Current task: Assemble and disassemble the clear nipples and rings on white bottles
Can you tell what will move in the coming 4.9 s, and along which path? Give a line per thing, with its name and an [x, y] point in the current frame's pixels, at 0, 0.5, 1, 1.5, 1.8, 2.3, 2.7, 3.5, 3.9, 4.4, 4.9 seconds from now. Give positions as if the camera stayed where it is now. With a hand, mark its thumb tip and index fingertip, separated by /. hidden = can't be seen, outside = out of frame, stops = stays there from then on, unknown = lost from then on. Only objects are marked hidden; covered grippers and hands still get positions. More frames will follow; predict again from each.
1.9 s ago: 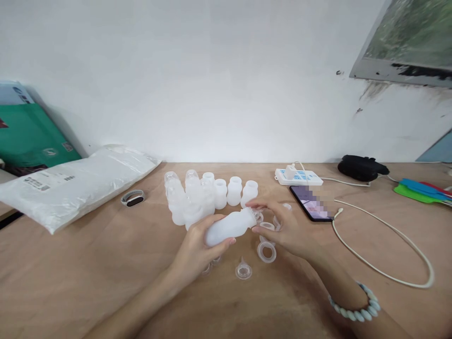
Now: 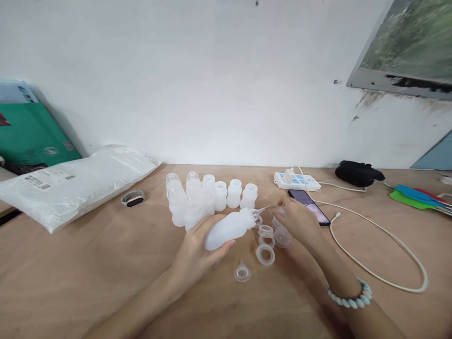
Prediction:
white baby bottle: [228, 230] [230, 233] [232, 236] [233, 227] [242, 221] [217, 208] [214, 208] [206, 207] stops
clear nipple with screw ring: [254, 218] [255, 220] [255, 221] [258, 212] [249, 201] hidden hidden hidden hidden hidden hidden
clear dome cap: [280, 215] [266, 213] [262, 217] [264, 208] [250, 197] [222, 195] [218, 195] hidden hidden hidden hidden
left hand: [230, 238]/[229, 221] [232, 241]/[231, 224] [236, 242]/[232, 227] [229, 239]/[225, 215] [218, 239]/[220, 223] [219, 245]/[225, 231] [221, 247]/[229, 237] [223, 248]/[233, 247] [223, 243]/[230, 247] [217, 240]/[224, 229] [221, 245]/[229, 235]
right hand: [278, 208]/[279, 207] [267, 208]/[262, 202] [256, 218]/[252, 211] [252, 221]/[260, 188] [246, 218]/[254, 193] [223, 227]/[223, 222] [223, 223]/[226, 227] [214, 219]/[219, 223] [223, 203]/[222, 193] [239, 222]/[234, 225] [271, 256]/[262, 253]

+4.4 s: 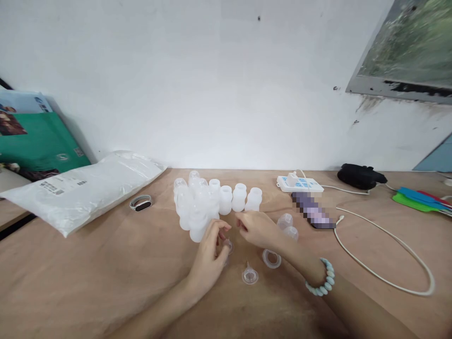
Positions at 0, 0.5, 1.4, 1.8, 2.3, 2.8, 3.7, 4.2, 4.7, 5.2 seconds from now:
white baby bottle: [214, 188] [214, 188] [214, 188] [214, 188] [214, 188] [214, 188] [214, 187] [239, 189] [231, 232] [232, 233]
clear screw ring: [272, 257] [269, 259] [235, 243] [236, 246] [237, 246] [237, 247] [236, 247] [236, 247] [238, 248] [243, 244]
clear silicone nipple: [226, 245] [229, 246] [233, 243] [235, 247] [237, 246] [237, 247] [236, 247] [236, 247] [238, 248] [243, 243]
left hand: [225, 243]/[232, 232] [228, 248]/[236, 238] [233, 250]/[234, 227] [237, 253]/[239, 233] [238, 255]/[240, 237] [235, 258]/[236, 230] [231, 251]/[234, 229] [236, 243]/[234, 228] [238, 236]/[235, 220] [236, 237]/[233, 220]
right hand: [245, 226]/[240, 228] [277, 259]/[269, 256] [239, 242]/[234, 238] [238, 241]/[235, 247] [239, 239]/[238, 246] [242, 256]/[232, 243] [214, 187]/[213, 182] [256, 176]/[253, 177] [249, 214]/[240, 216] [239, 246]/[233, 237]

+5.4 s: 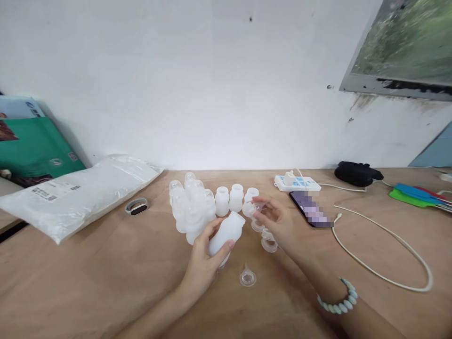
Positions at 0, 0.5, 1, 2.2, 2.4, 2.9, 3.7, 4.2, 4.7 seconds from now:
white baby bottle: [227, 234] [227, 251] [232, 245] [231, 244] [230, 241] [230, 245] [232, 245] stops
clear screw ring: [249, 209] [244, 227] [249, 230] [249, 232] [246, 229] [248, 232] [249, 234] stops
clear silicone nipple: [252, 206] [250, 220] [255, 225] [255, 226] [253, 223] [255, 228] [256, 229] stops
left hand: [232, 238]/[230, 222] [233, 243]/[239, 232] [237, 250]/[236, 228] [238, 249]/[239, 231] [238, 249]/[237, 231] [241, 252]/[240, 234] [235, 249]/[238, 228] [238, 252]/[238, 229] [238, 252]/[239, 230]
right hand: [251, 215]/[250, 204] [250, 232]/[244, 215] [243, 222]/[245, 223] [246, 232]/[244, 210] [247, 238]/[244, 205] [246, 241]/[245, 229] [263, 206]/[265, 210] [280, 218]/[285, 215] [278, 219]/[281, 218]

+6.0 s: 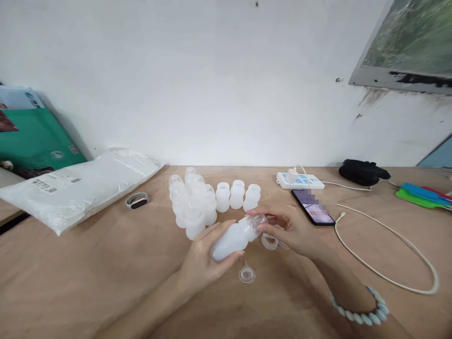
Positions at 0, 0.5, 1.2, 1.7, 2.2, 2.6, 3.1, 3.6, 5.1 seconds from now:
white baby bottle: [231, 241] [233, 241] [235, 224] [222, 167] [213, 189] stops
clear screw ring: [249, 227] [250, 226] [247, 204] [232, 158] hidden hidden hidden hidden hidden
clear silicone nipple: [257, 221] [257, 222] [253, 196] [237, 155] hidden hidden hidden hidden hidden
clear screw ring: [268, 232] [268, 232] [268, 232] [268, 232] [268, 232] [268, 232] [258, 221] [252, 222] [233, 246]
clear silicone nipple: hidden hidden hidden hidden hidden hidden [219, 253] [221, 255] [233, 246]
clear dome cap: [258, 222] [257, 223] [253, 195] [237, 156] [214, 178] stops
left hand: [241, 250]/[239, 224] [243, 249]/[241, 225] [234, 242]/[233, 218] [234, 242]/[233, 224] [233, 241]/[233, 227] [230, 239]/[233, 239] [226, 245]/[224, 248] [217, 257]/[222, 261] [237, 261]/[237, 234]
right hand: [255, 225]/[245, 216] [250, 219]/[248, 218] [245, 204]/[247, 188] [230, 164]/[232, 149] [214, 186]/[206, 174] [220, 182]/[216, 164] [266, 223]/[267, 226] [254, 226]/[258, 231] [236, 256]/[231, 241]

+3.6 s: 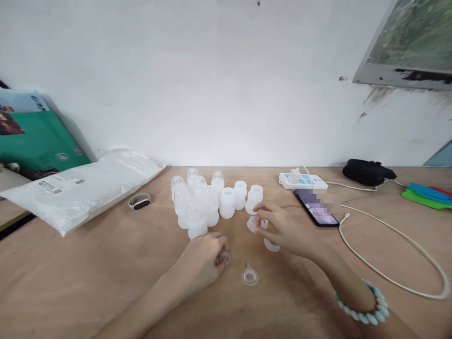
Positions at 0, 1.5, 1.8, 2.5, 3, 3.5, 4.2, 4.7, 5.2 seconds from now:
white baby bottle: [227, 203] [227, 203] [227, 203] [227, 203] [227, 203] [227, 203] [227, 203] [225, 205] [233, 237]
clear screw ring: [254, 224] [236, 248] [234, 249] [236, 249] [236, 246] [239, 242] [240, 202] [232, 195] [244, 220]
clear silicone nipple: [224, 257] [235, 248] [234, 249] [236, 249] [236, 245] [239, 238] [244, 199] [235, 192] [249, 215]
left hand: [219, 259]/[224, 263] [240, 263]/[240, 236] [241, 260]/[237, 241] [238, 257]/[234, 255] [240, 252]/[238, 250] [243, 246]/[241, 245] [230, 229]/[238, 234] [232, 233]/[237, 235] [238, 248]/[234, 221]
right hand: [257, 227]/[260, 233] [238, 258]/[233, 242] [236, 245]/[234, 246] [241, 244]/[238, 248] [242, 233]/[240, 238] [242, 257]/[232, 239] [241, 210]/[240, 199] [229, 202]/[228, 194] [243, 228]/[240, 213]

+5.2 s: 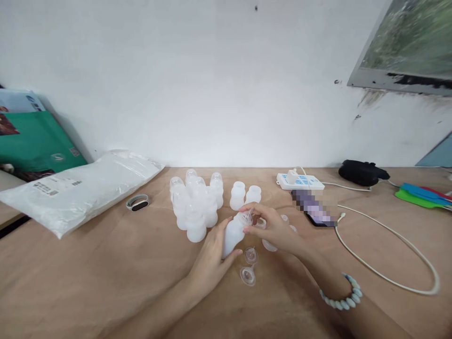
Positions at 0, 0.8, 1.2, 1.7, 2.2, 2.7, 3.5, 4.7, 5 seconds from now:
white baby bottle: [232, 236] [230, 233] [232, 239] [235, 255] [234, 252] [231, 249] [233, 240] [231, 234] [231, 234]
clear silicone nipple: [248, 216] [242, 209] [246, 212] [252, 218] [251, 217] [249, 211] [253, 223] [247, 210] [247, 211]
left hand: [237, 248]/[233, 221] [237, 240]/[233, 223] [242, 246]/[240, 229] [245, 252]/[248, 252] [244, 250]/[244, 247] [240, 247]/[243, 247] [236, 249]/[238, 227] [239, 243]/[235, 223] [238, 244]/[235, 223]
right hand: [242, 228]/[239, 214] [254, 214]/[251, 202] [252, 225]/[244, 203] [247, 232]/[240, 216] [246, 226]/[242, 218] [247, 231]/[246, 226] [237, 224]/[252, 231] unknown

